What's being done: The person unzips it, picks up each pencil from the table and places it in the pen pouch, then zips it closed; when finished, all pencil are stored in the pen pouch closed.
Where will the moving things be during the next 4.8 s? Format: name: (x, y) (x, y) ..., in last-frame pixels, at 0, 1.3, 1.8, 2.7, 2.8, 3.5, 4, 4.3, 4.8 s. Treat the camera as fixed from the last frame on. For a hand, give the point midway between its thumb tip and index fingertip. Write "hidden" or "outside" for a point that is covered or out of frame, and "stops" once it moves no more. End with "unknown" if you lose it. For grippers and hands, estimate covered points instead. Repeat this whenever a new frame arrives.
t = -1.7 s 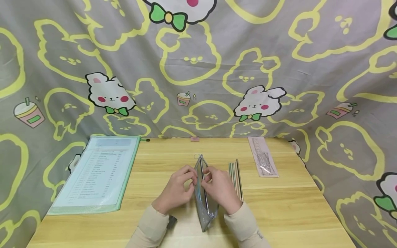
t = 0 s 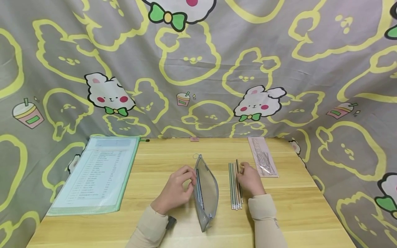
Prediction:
black pencil: (239, 182) (232, 182) (211, 194) (203, 189) (203, 189) hidden hidden hidden hidden
right hand: (241, 170) (232, 173) (209, 184) (205, 178) (205, 178) (205, 179) (234, 169) (241, 171) (237, 174)

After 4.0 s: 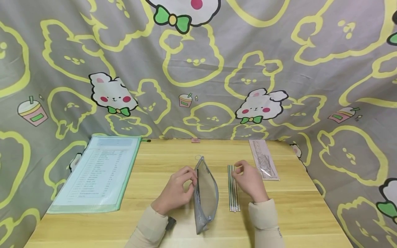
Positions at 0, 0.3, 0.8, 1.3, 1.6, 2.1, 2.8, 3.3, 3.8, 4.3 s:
pale yellow pencil: (237, 189) (237, 189) (237, 189) (237, 188) (237, 189) (237, 185) (215, 194) (209, 193) (208, 192) (207, 190)
right hand: (235, 171) (242, 173) (237, 176) (237, 179) (238, 185) (236, 178) (213, 186) (209, 184) stops

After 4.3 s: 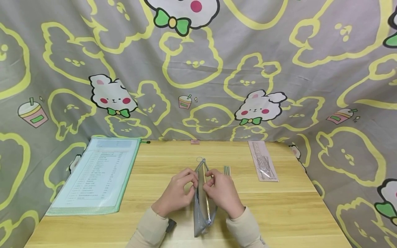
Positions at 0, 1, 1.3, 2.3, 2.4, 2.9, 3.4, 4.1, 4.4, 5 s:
orange-yellow pencil: (233, 190) (233, 190) (233, 190) (233, 190) (233, 190) (233, 190) (234, 188) (224, 185) (215, 194) (206, 193)
right hand: (207, 182) (210, 179) (219, 174) (233, 176) (233, 178) (233, 180) (234, 180) (222, 176) (212, 182) (205, 183)

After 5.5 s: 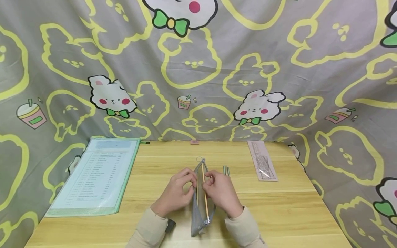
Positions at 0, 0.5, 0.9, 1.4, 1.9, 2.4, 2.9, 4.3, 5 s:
teal pencil: (230, 194) (230, 194) (230, 194) (230, 194) (230, 194) (227, 191) (229, 192) (214, 194) (203, 198)
right hand: (205, 181) (204, 182) (203, 182) (222, 171) (232, 173) (230, 178) (231, 181) (212, 180) (203, 184)

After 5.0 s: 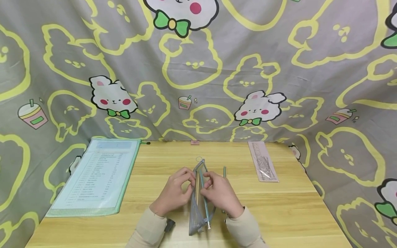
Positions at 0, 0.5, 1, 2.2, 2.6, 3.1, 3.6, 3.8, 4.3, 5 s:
pale yellow pencil: (226, 172) (226, 172) (226, 172) (226, 172) (226, 172) (226, 172) (225, 191) (226, 191) (222, 188) (207, 195)
right hand: (204, 185) (205, 183) (205, 181) (212, 176) (227, 171) (227, 177) (225, 185) (226, 184) (222, 177) (206, 184)

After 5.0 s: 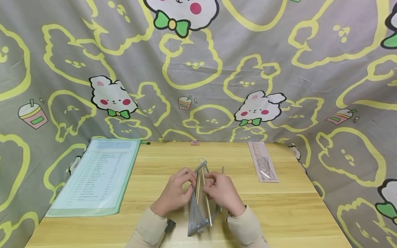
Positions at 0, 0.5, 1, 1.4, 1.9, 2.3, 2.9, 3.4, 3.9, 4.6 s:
pale yellow pencil: (207, 195) (207, 194) (204, 193) (200, 190) hidden hidden hidden hidden hidden hidden
teal pencil: (223, 172) (223, 172) (223, 172) (223, 172) (223, 172) (223, 172) (221, 190) (222, 190) (215, 193) (206, 194)
right hand: (206, 184) (207, 182) (204, 183) (204, 184) (216, 176) (223, 173) (223, 184) (222, 186) (213, 184) (207, 182)

